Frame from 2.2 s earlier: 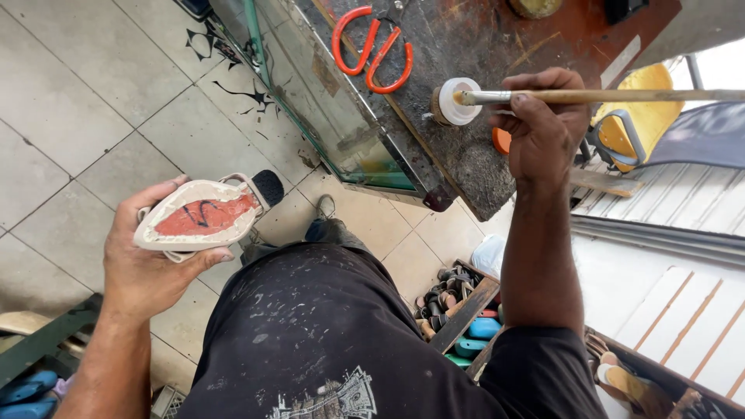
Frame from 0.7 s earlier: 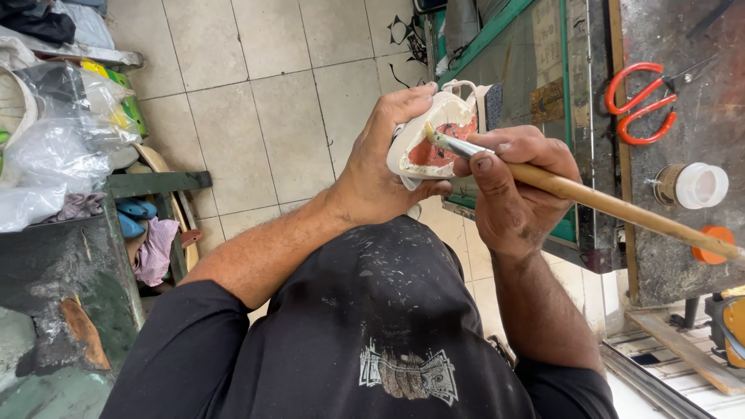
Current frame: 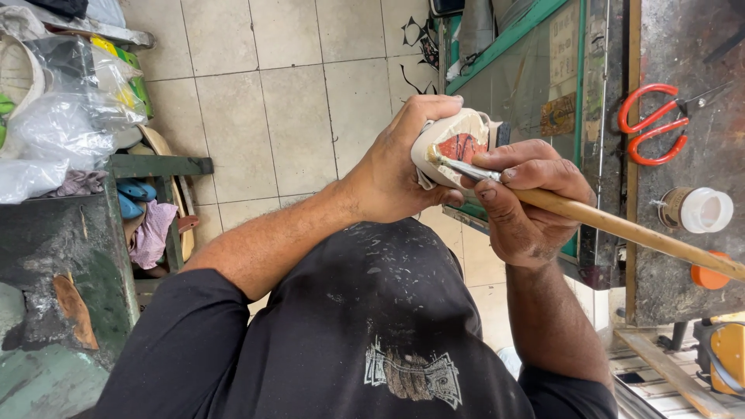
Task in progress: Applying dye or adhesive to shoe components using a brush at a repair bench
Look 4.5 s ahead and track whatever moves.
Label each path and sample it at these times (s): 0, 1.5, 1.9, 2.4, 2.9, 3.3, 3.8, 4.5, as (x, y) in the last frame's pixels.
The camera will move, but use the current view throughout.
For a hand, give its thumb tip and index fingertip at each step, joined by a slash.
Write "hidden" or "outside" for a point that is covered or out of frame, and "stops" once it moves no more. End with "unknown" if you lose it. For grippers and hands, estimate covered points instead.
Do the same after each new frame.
cream heeled sandal with red underside: (456, 144) (446, 170) (449, 183) (432, 209) (427, 220) (428, 218) (425, 217) (421, 211)
long wooden-handled brush: (594, 218) (611, 242) (608, 250) (666, 156) (651, 191) (643, 194) (633, 206) (594, 240)
left hand: (467, 201)/(455, 105) (435, 223)/(460, 134) (426, 232)/(465, 149) (391, 226)/(479, 175) (388, 224)/(472, 182) (389, 225)/(475, 186) (386, 223)/(469, 184) (384, 213)/(465, 179)
right hand: (484, 185)/(513, 182) (503, 187)/(525, 185) (492, 196)/(524, 196) (522, 139)/(551, 148) (513, 150)/(551, 155) (515, 148)/(550, 161) (500, 163)/(525, 169) (472, 201)/(485, 212)

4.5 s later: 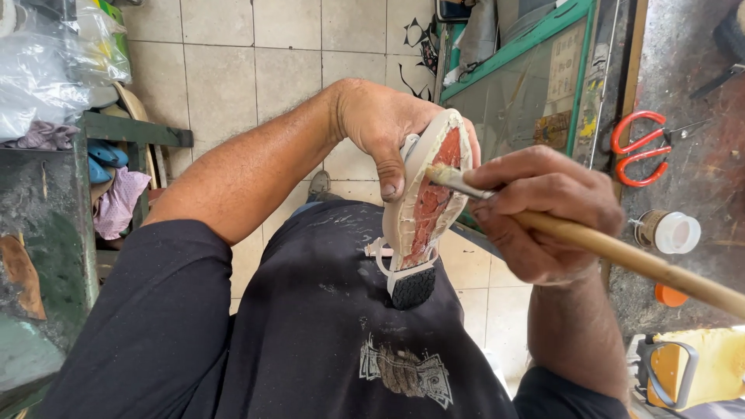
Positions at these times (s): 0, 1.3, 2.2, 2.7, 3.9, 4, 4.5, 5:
cream heeled sandal with red underside: (426, 203) (427, 207) (432, 210) (434, 180) (479, 178) (488, 182) (493, 203) (492, 198)
long wooden-handled brush: (600, 243) (630, 193) (626, 201) outside outside outside (710, 235) (699, 232)
left hand: (391, 200)/(472, 176) (382, 203)/(468, 176) (393, 203)/(462, 196) (480, 122)/(542, 126) (473, 137)/(504, 176) (486, 141)/(518, 167) (489, 148)/(531, 192) (489, 139)/(530, 178)
right hand: (482, 196)/(494, 207) (533, 160)/(552, 172) (509, 153)/(535, 161) outside outside outside (611, 184)/(637, 187) (608, 173)/(631, 181)

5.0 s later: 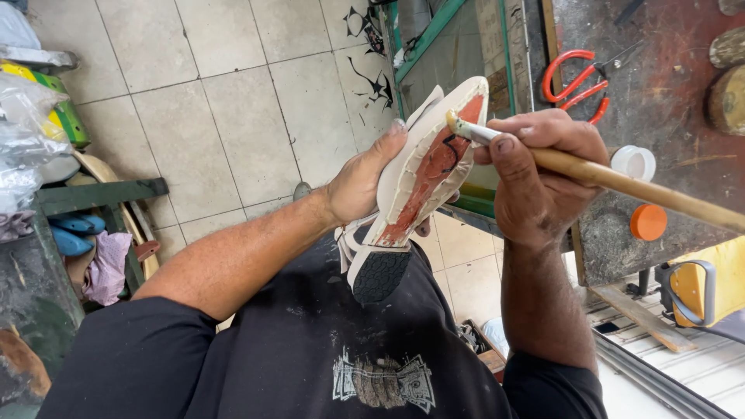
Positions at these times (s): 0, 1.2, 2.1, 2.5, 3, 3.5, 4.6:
cream heeled sandal with red underside: (421, 183) (420, 185) (414, 186) (408, 188) (405, 176) (409, 167) (408, 187)
long wooden-handled brush: (605, 177) (616, 187) (577, 245) (554, 223) (509, 277) (512, 279) (546, 223)
left hand: (397, 125)/(457, 152) (395, 124)/(461, 166) (395, 123)/(453, 164) (395, 117)/(449, 162) (394, 103)/(441, 141) (397, 96)/(439, 128) (398, 123)/(437, 165)
right hand: (506, 136)/(530, 139) (516, 147)/(554, 150) (471, 190)/(487, 197) (453, 187)/(476, 189) (410, 238)/(416, 247) (401, 217)/(414, 227) (447, 187)/(458, 202)

